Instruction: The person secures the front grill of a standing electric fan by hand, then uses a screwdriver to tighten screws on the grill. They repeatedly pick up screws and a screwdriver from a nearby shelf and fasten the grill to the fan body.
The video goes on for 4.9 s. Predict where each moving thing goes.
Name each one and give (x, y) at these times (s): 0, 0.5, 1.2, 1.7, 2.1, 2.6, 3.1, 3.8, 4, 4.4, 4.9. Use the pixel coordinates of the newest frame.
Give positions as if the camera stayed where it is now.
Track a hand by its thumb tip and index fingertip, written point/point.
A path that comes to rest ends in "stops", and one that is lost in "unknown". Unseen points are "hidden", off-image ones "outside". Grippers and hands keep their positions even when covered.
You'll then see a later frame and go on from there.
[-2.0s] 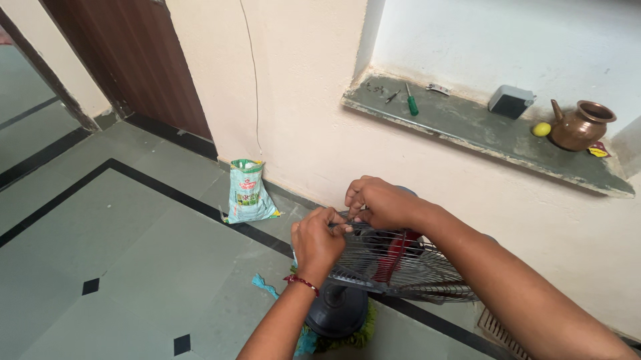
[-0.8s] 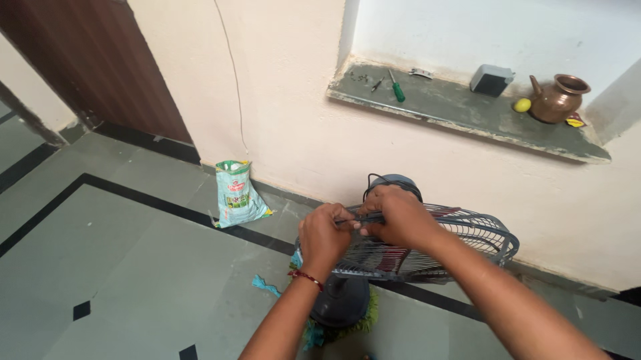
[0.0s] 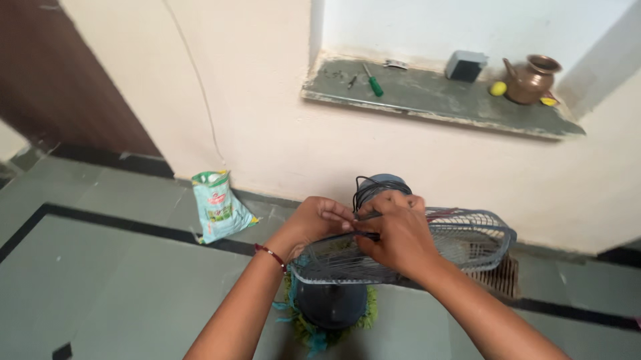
left hand: (347, 226)/(352, 220) (356, 237)/(363, 233) (351, 237)/(362, 231) (351, 237)/(361, 230) (352, 233)/(364, 219) (356, 238)/(364, 207) (345, 226)/(366, 220) (350, 230)/(372, 221) (349, 232)/(372, 226) (342, 237)/(348, 192) (361, 233)/(344, 204)
right hand: (361, 244)/(357, 229) (356, 252)/(370, 245) (351, 253)/(361, 250) (350, 253)/(360, 251) (349, 255)/(359, 253) (348, 256)/(358, 253) (349, 254)/(360, 251) stops

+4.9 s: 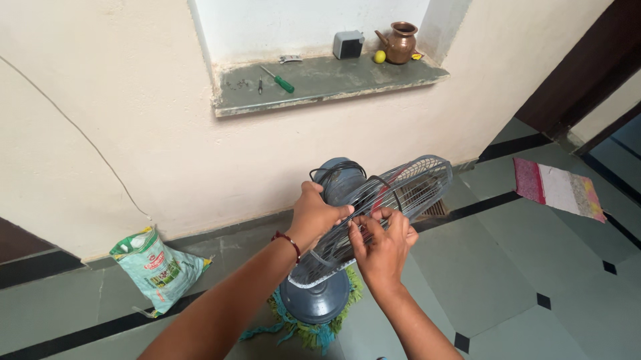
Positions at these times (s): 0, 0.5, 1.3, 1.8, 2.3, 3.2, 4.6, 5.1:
left hand: (349, 209)/(321, 191) (352, 207)/(327, 192) (353, 206)/(338, 217) (347, 211)/(338, 216) (343, 203)/(323, 216) (350, 210)/(337, 216) (351, 212)/(331, 220) (347, 211)/(342, 216)

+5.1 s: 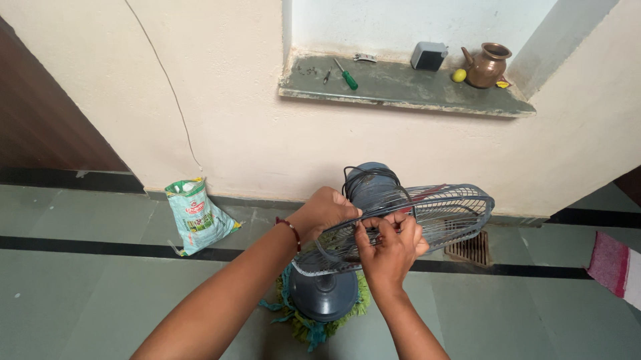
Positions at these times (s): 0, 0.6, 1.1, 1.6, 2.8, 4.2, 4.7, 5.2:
left hand: (360, 213)/(354, 217) (361, 218)/(338, 214) (361, 217)/(355, 222) (355, 217)/(352, 203) (361, 224)/(351, 224) (353, 225)/(339, 228) (354, 231)/(340, 229) (325, 160)/(316, 148)
right hand: (357, 227)/(366, 225) (360, 227)/(377, 213) (360, 233)/(378, 214) (359, 233)/(372, 218) (364, 216)/(353, 216) (361, 222)/(350, 210) (349, 210)/(341, 196) (356, 179)/(353, 153)

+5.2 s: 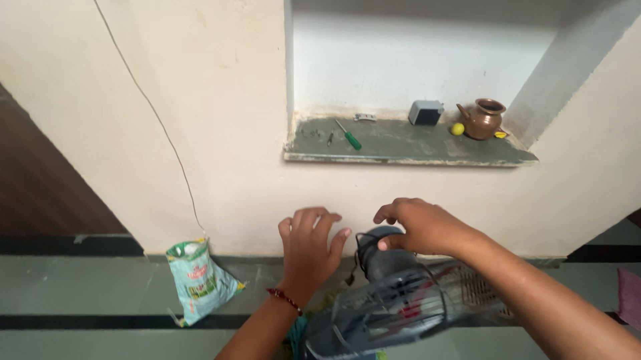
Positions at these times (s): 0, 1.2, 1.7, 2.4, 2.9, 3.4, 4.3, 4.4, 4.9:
green-handled screwdriver: (351, 138) (340, 128) (348, 131) (407, 129) (575, 353) outside (547, 335) (543, 331) (521, 330)
left hand: (348, 231)/(338, 219) (312, 172)/(311, 152) (311, 172)/(312, 154) (374, 183)/(375, 166) (466, 291)/(464, 273) (477, 282)/(480, 268) (468, 268)/(469, 268) (471, 267)/(469, 267) (475, 269)/(475, 257)
right hand: (382, 249)/(375, 219) (346, 154)/(354, 140) (356, 150)/(353, 146) (452, 136)/(429, 133) (597, 351)/(567, 343) outside/(538, 349) (543, 331)/(520, 318) (538, 331)/(513, 317) (515, 331)/(494, 322)

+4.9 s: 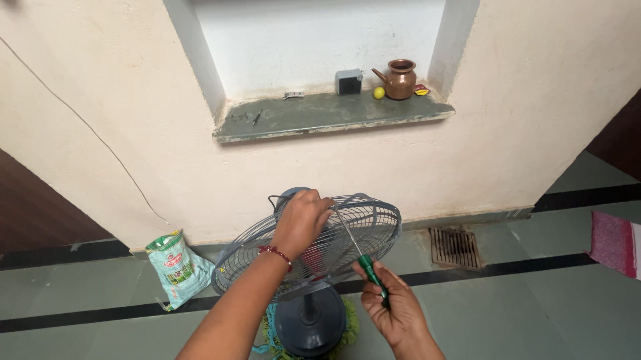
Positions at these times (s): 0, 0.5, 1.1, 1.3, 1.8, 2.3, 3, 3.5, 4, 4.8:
green-handled screwdriver: (364, 259) (363, 257) (366, 260) (372, 254) (377, 248) (328, 223) (223, 133) (275, 121) (272, 114) (272, 114)
left hand: (330, 213)/(331, 204) (329, 214)/(336, 203) (332, 215)/(337, 205) (330, 215)/(335, 205) (332, 212)/(333, 195) (290, 214)/(293, 197) (131, 173)/(134, 163) (203, 139)/(207, 136) (237, 141)/(239, 141) (246, 136)/(249, 134)
right hand: (379, 266)/(367, 262) (372, 264)/(367, 254) (364, 269)/(369, 261) (379, 268)/(379, 248) (383, 261)/(377, 249) (336, 234)/(331, 219) (225, 130)/(228, 136) (278, 128)/(280, 118) (273, 126)/(276, 119) (263, 123)/(263, 122)

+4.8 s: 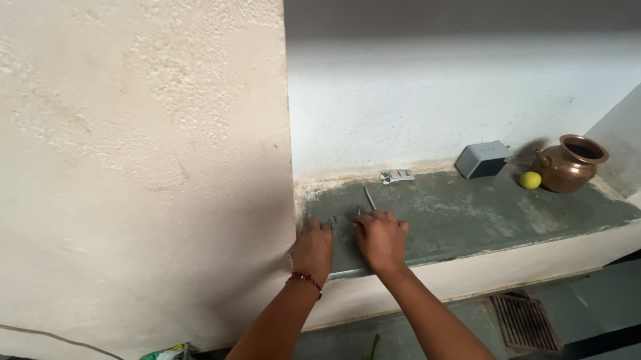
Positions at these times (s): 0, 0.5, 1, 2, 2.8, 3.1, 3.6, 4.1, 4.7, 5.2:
small metal screw: hidden hidden (369, 230) hidden outside outside outside outside outside hidden
left hand: (320, 240)/(322, 234) (320, 238)/(321, 237) (324, 302)/(332, 297) unknown
right hand: (358, 226)/(357, 222) (390, 216)/(391, 211) (378, 236)/(376, 233) unknown

